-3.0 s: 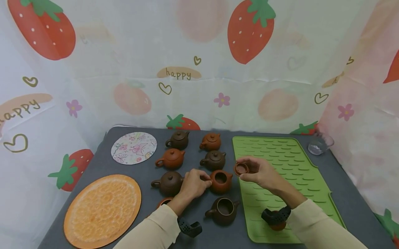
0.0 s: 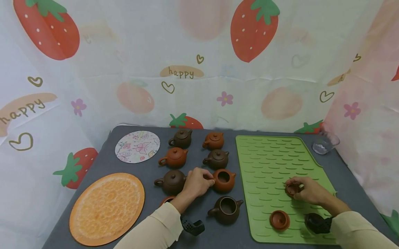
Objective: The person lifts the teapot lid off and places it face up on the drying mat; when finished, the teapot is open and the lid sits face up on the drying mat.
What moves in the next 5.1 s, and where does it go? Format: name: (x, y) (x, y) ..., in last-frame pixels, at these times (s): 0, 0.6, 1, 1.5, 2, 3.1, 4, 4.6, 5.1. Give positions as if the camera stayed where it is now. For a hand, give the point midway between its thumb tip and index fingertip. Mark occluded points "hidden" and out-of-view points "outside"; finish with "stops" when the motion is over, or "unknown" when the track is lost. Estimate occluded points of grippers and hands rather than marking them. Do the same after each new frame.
small red clay teapot lid: (292, 190) (296, 190) (301, 194) (299, 197) stops
left hand: (212, 176) (212, 176) (212, 176) (212, 176) (212, 176) (205, 163) (175, 150) (162, 160) (160, 171)
right hand: (281, 186) (284, 187) (288, 192) (286, 195) (285, 194) (285, 175) (274, 164) (264, 163) (254, 162)

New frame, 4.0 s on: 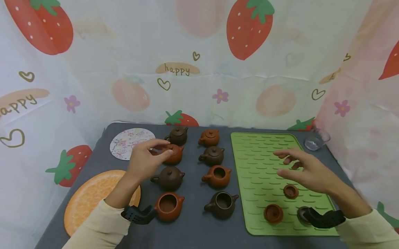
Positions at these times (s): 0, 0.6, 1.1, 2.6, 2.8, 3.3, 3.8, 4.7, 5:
left hand: (171, 146) (158, 156) (156, 168) (158, 172) stops
right hand: (268, 159) (259, 158) (249, 157) (192, 154) (186, 155) (176, 161) (170, 165) (167, 170) (167, 168)

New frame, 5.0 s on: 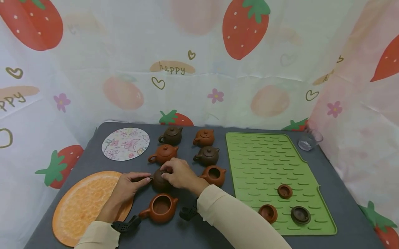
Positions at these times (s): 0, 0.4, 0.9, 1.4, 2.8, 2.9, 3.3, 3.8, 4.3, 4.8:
dark brown clay teapot lid: (163, 174) (162, 171) (163, 169) (167, 164) (177, 162) (180, 163) (194, 163) (213, 163) (234, 166) (247, 171)
right hand: (161, 169) (163, 165) (166, 162) (165, 157) (175, 161) (177, 161) (190, 161) (209, 161) (228, 163) (240, 167)

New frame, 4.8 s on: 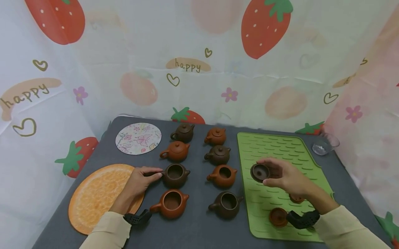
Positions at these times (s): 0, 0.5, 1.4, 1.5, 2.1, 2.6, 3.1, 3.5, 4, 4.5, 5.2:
dark brown clay teapot lid: (260, 172) (265, 179) (273, 190) (273, 190) (276, 193) stops
left hand: (163, 169) (163, 169) (163, 169) (163, 169) (163, 169) (163, 169) (163, 168) (161, 156) (173, 141) (190, 135) (205, 141)
right hand: (252, 168) (257, 175) (263, 186) (264, 186) (267, 190) (267, 190) (266, 182) (268, 168) (261, 152) (249, 141) (225, 137)

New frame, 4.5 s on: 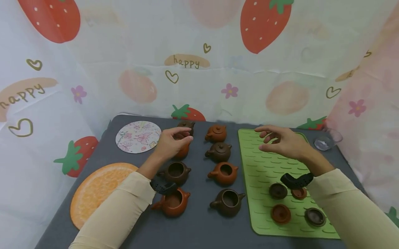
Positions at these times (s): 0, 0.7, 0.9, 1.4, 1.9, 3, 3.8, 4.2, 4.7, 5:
small dark brown teapot lid: (220, 148) (220, 148) (220, 148) (220, 148) (219, 148) (221, 146) (223, 145) (226, 143) (228, 139) (231, 139)
left hand: (190, 133) (206, 138) (206, 140) (209, 148) (208, 152) stops
right hand: (250, 138) (225, 134) (222, 135) (218, 140) (217, 144) (218, 143) (220, 139) (220, 136) (223, 137) (225, 139)

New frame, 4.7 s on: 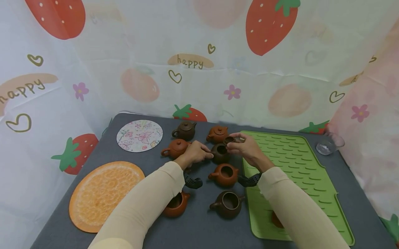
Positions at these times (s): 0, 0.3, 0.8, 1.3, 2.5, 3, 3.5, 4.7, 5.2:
small dark brown teapot lid: (229, 141) (233, 141) (240, 143) (251, 143) (276, 158) (281, 167) (288, 173) (291, 176) (292, 176)
right hand: (224, 139) (227, 141) (234, 142) (244, 142) (267, 155) (272, 164) (278, 170) (281, 169) (280, 156)

